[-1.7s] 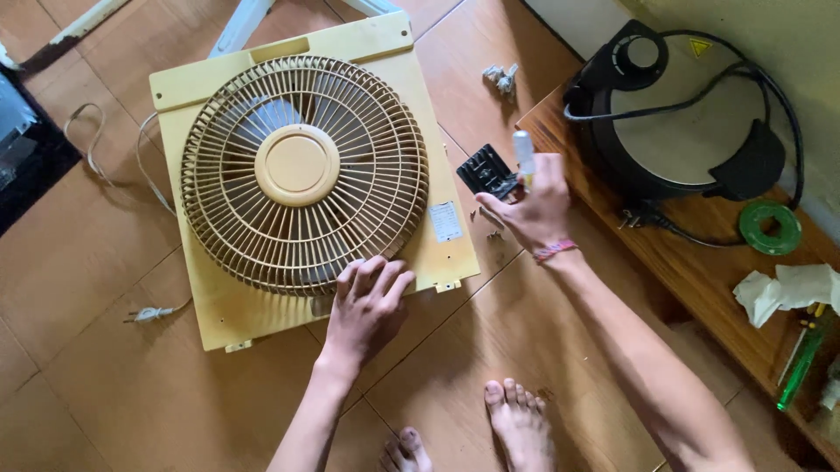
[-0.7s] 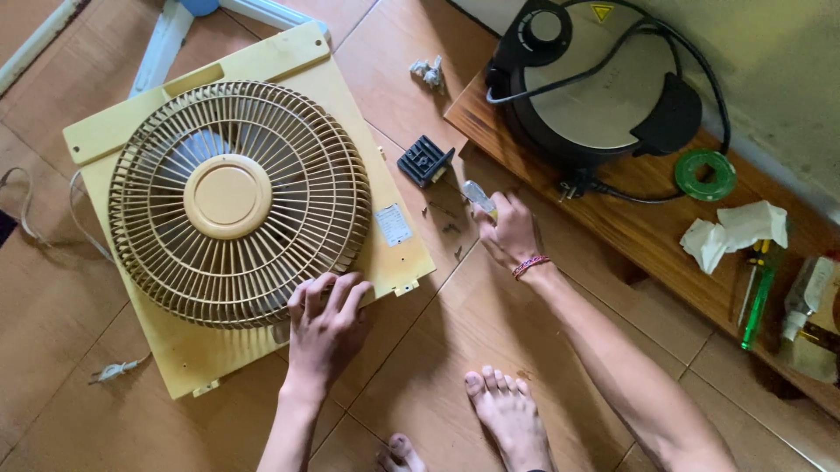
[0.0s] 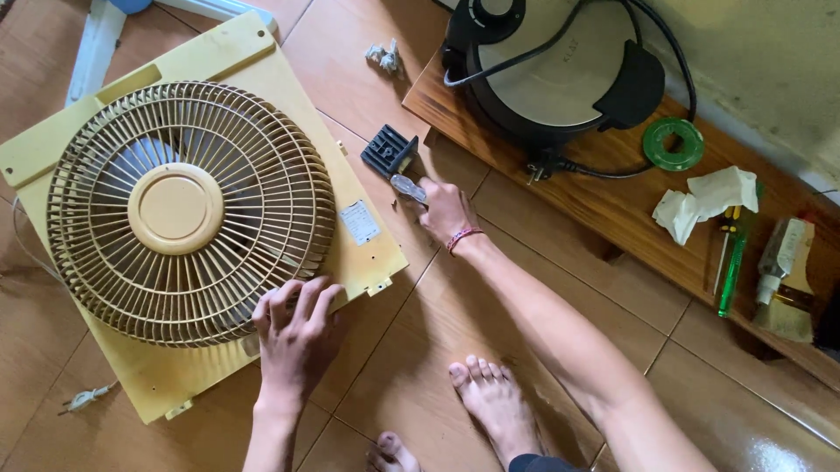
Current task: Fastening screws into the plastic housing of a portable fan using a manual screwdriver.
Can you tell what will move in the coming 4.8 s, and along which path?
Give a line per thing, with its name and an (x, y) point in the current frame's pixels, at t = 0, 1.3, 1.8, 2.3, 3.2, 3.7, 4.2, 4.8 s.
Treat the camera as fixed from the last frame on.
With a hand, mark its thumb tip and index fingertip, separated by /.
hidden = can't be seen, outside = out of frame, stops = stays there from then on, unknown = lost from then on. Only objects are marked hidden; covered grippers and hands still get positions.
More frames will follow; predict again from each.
screwdriver with clear and yellow handle: (412, 191) (400, 188) (407, 194) (402, 206) (404, 205) (408, 207) (401, 198) (399, 177)
left hand: (329, 304)/(333, 286) (342, 270)/(351, 254) (344, 265)/(353, 237) (345, 262)/(355, 235) (344, 266)/(355, 234) (347, 262)/(356, 234) stops
right hand: (425, 205)/(422, 195) (382, 212)/(390, 210) (389, 210)/(404, 206) (392, 216)/(396, 209) (389, 216)/(400, 211) (390, 217)/(400, 211) (383, 214)/(396, 204) (386, 180)/(386, 173)

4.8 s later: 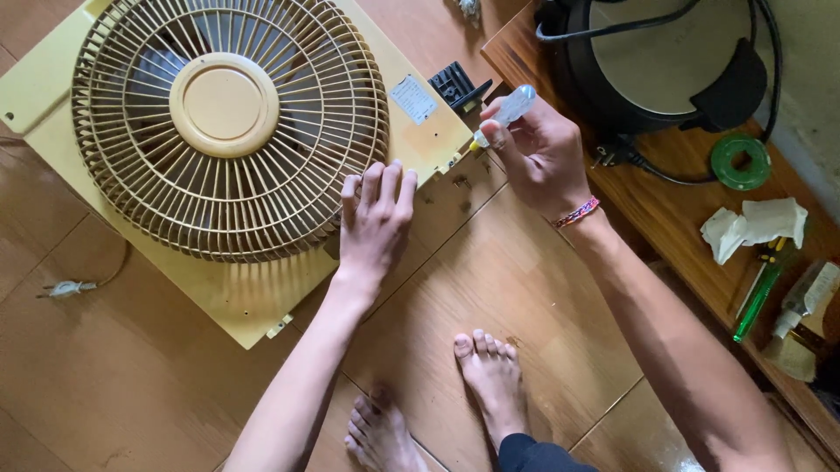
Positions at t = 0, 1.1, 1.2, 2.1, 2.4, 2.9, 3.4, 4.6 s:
right hand: (483, 123)/(480, 117) (438, 162)/(460, 115) (462, 141)/(449, 105) (470, 139)/(489, 127) (482, 136)/(494, 130) (462, 145)/(477, 153) (468, 136)/(485, 142) (470, 147)/(478, 142)

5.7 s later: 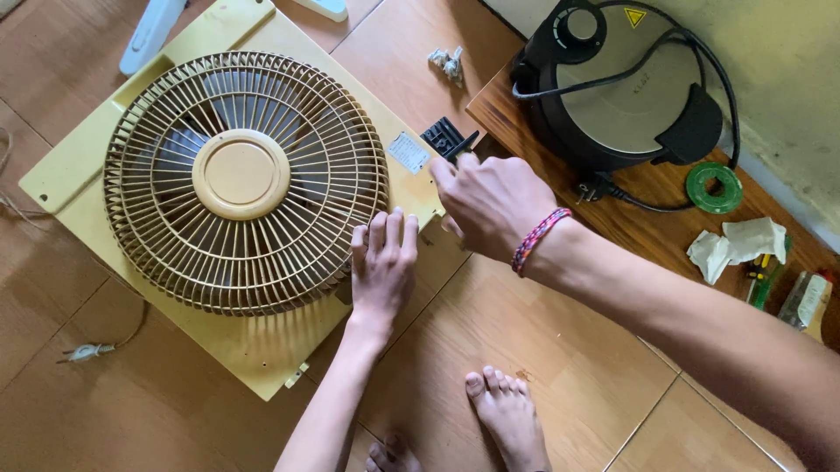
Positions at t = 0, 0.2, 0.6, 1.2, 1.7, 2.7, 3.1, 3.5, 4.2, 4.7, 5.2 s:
yellow box fan: (243, 186) (243, 185) (245, 189) (245, 189) (244, 189) (245, 191) (243, 190) (243, 190) (244, 188) (249, 186) (270, 171)
left hand: (396, 246)/(414, 220) (399, 247)/(415, 219) (397, 249)/(414, 223) (399, 254)/(416, 223) (396, 254)/(415, 222) (395, 253)/(413, 222) (396, 247)/(414, 220) (395, 251)/(413, 222) (404, 243)/(412, 224) (400, 247)/(411, 224) (398, 251)/(400, 247)
right hand: (455, 212)/(462, 174) (460, 206)/(459, 199) (462, 202)/(472, 189) (464, 199)/(459, 192) (459, 209)/(456, 177) (456, 209)/(458, 212) (461, 222)/(465, 202) (441, 226)/(454, 224) (436, 219)/(447, 220) (431, 199)/(434, 207) (420, 211)/(423, 217)

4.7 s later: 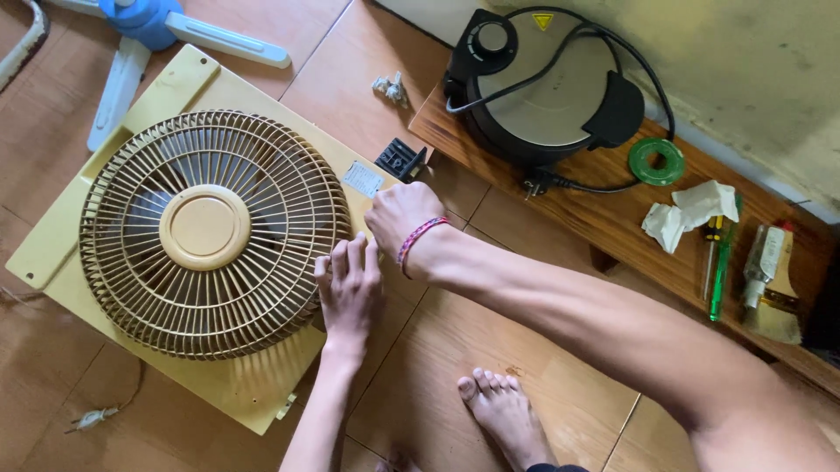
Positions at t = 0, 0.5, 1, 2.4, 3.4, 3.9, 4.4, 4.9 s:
yellow box fan: (209, 235) (226, 217) (228, 218) (216, 228) stops
left hand: (367, 266)/(373, 243) (366, 270)/(368, 267) (372, 269)/(374, 257) (367, 277)/(375, 247) stops
right hand: (387, 216)/(393, 223) (380, 229)/(386, 234) (384, 212)/(386, 221) (460, 222)/(451, 213) (456, 224)/(452, 206) (451, 224)/(449, 206) (450, 222)/(446, 209) (442, 200)/(445, 193)

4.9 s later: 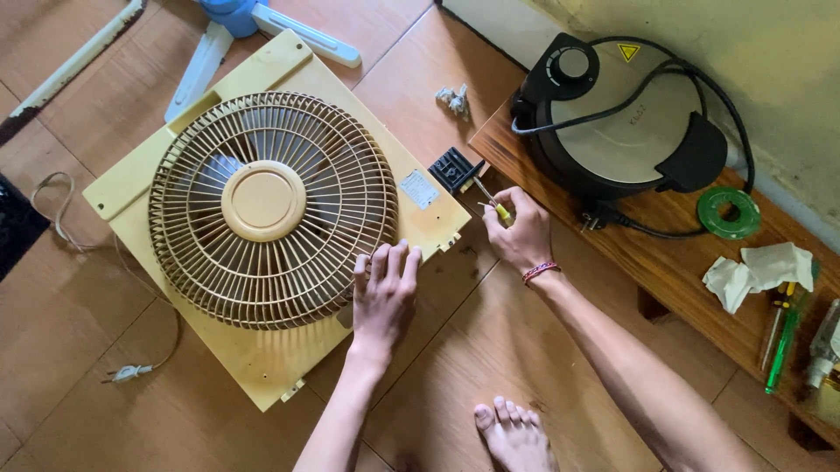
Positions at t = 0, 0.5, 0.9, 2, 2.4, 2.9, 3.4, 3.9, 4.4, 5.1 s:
yellow box fan: (269, 211) (269, 218) (267, 222) (279, 245) (285, 272) (272, 274) (263, 280) (271, 280) (268, 267) (268, 259)
screwdriver with clear and yellow handle: (499, 207) (449, 198) (408, 182) (400, 162) (409, 186) (419, 143) (424, 146) (424, 148) (427, 144) (416, 149)
small metal screw: (482, 205) hidden hidden hidden hidden hidden hidden (395, 148) (398, 145) (387, 145)
left hand: (400, 279)/(416, 253) (403, 279)/(413, 262) (371, 227)/(338, 175) (387, 263)/(350, 215) (366, 265)/(332, 228) (383, 235)/(361, 191) (382, 266)/(358, 209) (386, 266)/(359, 210) (360, 210)/(335, 175) (368, 154)/(357, 169)
right hand: (487, 212)/(491, 205) (435, 199)/(443, 192) (391, 179)/(394, 175) (367, 191)/(375, 174) (393, 207)/(385, 202) (394, 151)/(394, 139) (401, 150)/(400, 148) (403, 158)/(404, 159) (405, 157)/(403, 151) (399, 162)/(391, 154)

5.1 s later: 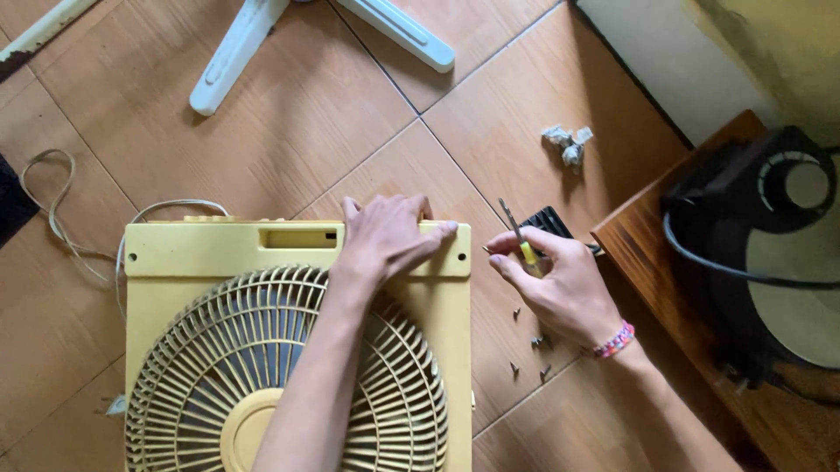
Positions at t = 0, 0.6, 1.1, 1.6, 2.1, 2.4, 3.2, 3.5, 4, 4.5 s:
yellow box fan: (291, 380) (288, 374) (286, 376) (287, 377) (287, 378) (289, 379) (288, 385) (287, 388) (283, 412) (282, 433)
screwdriver with clear and yellow handle: (526, 250) (510, 254) (507, 254) (514, 258) (518, 275) (487, 265) (466, 260) stops
small metal screw: (487, 249) (472, 263) (466, 262) stops
left hand: (446, 226)/(422, 230) (455, 232)/(427, 230) (456, 231)/(428, 229) (457, 227)/(424, 234) (453, 224)/(425, 232) (453, 225)/(426, 229) (456, 225)/(425, 227) (452, 232)/(423, 227) (433, 275)/(410, 233) (442, 376)/(432, 342)
right hand: (497, 266)/(485, 248) (490, 267)/(476, 262) (481, 266)/(475, 253) (506, 278)/(507, 255) (522, 298)/(505, 275) (510, 282)/(507, 269) (490, 254)/(514, 270) (450, 246)/(472, 260) (460, 229)/(462, 245) (504, 261)/(487, 237)

